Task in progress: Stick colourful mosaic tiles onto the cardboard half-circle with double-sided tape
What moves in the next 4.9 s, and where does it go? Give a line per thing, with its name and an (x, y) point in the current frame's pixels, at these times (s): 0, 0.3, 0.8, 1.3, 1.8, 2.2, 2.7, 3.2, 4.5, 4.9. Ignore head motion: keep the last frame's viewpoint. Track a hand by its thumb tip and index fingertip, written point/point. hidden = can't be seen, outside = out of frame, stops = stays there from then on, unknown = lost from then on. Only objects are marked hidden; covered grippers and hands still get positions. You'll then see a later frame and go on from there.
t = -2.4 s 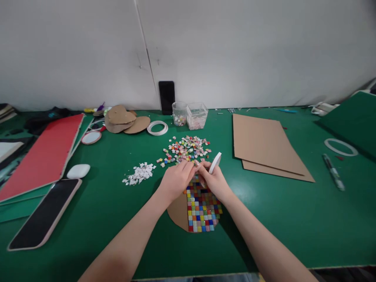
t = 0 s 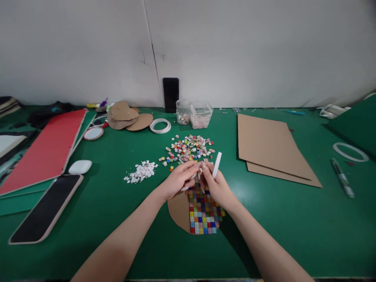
white double-sided tape roll: (217, 165) (218, 165) (228, 164) (225, 165) (218, 166) (216, 166) stops
small yellow mosaic tile: (199, 164) (198, 164) (187, 155) (189, 156) (200, 165) (200, 165) hidden hidden (201, 167) (200, 168)
left hand: (200, 166)/(199, 172) (199, 164)/(193, 174) (189, 157)/(182, 169) (189, 158)/(187, 169) (201, 169)/(193, 179) (202, 170)/(194, 181) stops
right hand: (202, 165)/(200, 174) (203, 164)/(202, 176) (208, 159)/(204, 167) (205, 163)/(206, 175) (199, 165)/(203, 176) (200, 164)/(202, 175) (201, 162)/(206, 177) (201, 163)/(206, 178) (200, 166)/(206, 184) (200, 166)/(206, 184)

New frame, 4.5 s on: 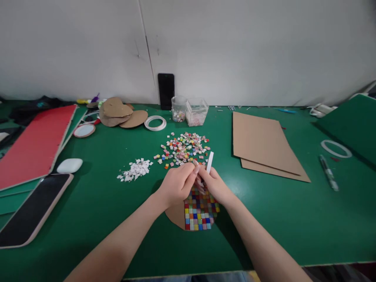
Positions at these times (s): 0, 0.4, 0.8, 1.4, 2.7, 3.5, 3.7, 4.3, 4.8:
white double-sided tape roll: (210, 163) (210, 163) (210, 163) (209, 166) (209, 167) (214, 168) stops
left hand: (196, 171)/(190, 181) (195, 169)/(189, 180) (193, 165)/(184, 178) (191, 165)/(185, 177) (193, 168)/(186, 180) (194, 166)/(189, 179) (194, 164)/(191, 179) (195, 167)/(194, 178) (195, 168)/(193, 179)
right hand: (195, 164)/(201, 182) (195, 164)/(201, 181) (198, 162)/(199, 181) (193, 166)/(192, 177) (195, 167)/(192, 178) (199, 165)/(197, 178) (199, 164)/(198, 178) (199, 166)/(196, 177) (199, 168)/(196, 180)

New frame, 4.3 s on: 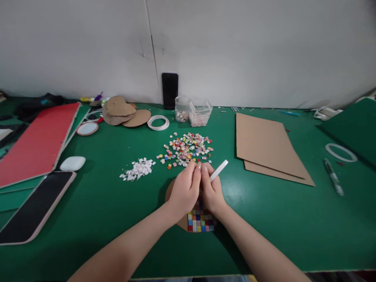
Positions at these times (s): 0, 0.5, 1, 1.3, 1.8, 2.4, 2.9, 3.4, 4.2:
small yellow mosaic tile: hidden hidden (200, 166) (199, 166) (187, 153) (201, 164) stops
left hand: (199, 168)/(198, 179) (199, 169)/(197, 180) (199, 171)/(194, 180) (198, 169)/(192, 179) (188, 155)/(185, 170) (201, 168)/(198, 178) (198, 169)/(195, 178) (200, 169)/(198, 179) (202, 168)/(197, 178)
right hand: (203, 167)/(199, 178) (203, 169)/(200, 181) (202, 167)/(197, 179) (203, 167)/(197, 177) (211, 162)/(210, 179) (207, 164)/(201, 175) (204, 166)/(197, 175) (203, 167)/(199, 178) (202, 161)/(203, 180)

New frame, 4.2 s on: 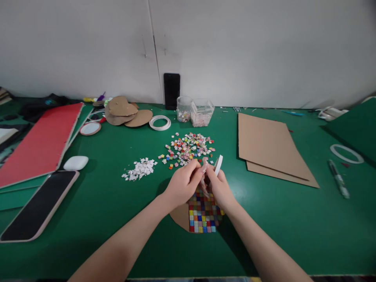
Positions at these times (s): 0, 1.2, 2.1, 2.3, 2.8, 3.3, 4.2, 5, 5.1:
white double-sided tape roll: (218, 165) (220, 166) (221, 171) (221, 171) (223, 171) (223, 171) (216, 169) (220, 171) (220, 170)

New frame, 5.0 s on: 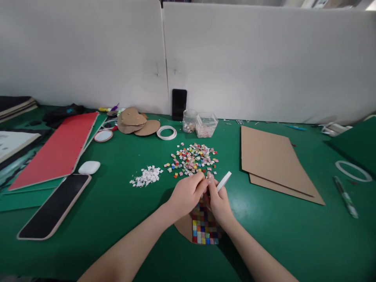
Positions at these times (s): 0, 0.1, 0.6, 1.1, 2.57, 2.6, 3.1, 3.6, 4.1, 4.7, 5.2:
small yellow mosaic tile: (208, 178) (209, 177) (208, 177) (207, 175) hidden hidden hidden (208, 175) (207, 176) (202, 171) (207, 175)
left hand: (207, 179)/(202, 190) (209, 179)/(203, 189) (208, 178)/(202, 190) (205, 178)/(200, 189) (201, 180)/(199, 190) (201, 180)/(199, 190) (204, 181)/(200, 192) (207, 177)/(201, 190) (208, 178)/(202, 189) (201, 172)/(198, 184) (206, 179)/(203, 191)
right hand: (206, 177)/(208, 190) (207, 177)/(208, 191) (209, 177)/(207, 190) (209, 177)/(205, 189) (205, 181)/(199, 187) (205, 181)/(199, 187) (206, 181)/(200, 187) (209, 179)/(203, 189) (209, 176)/(204, 188) (213, 174)/(212, 192) (209, 177)/(200, 183)

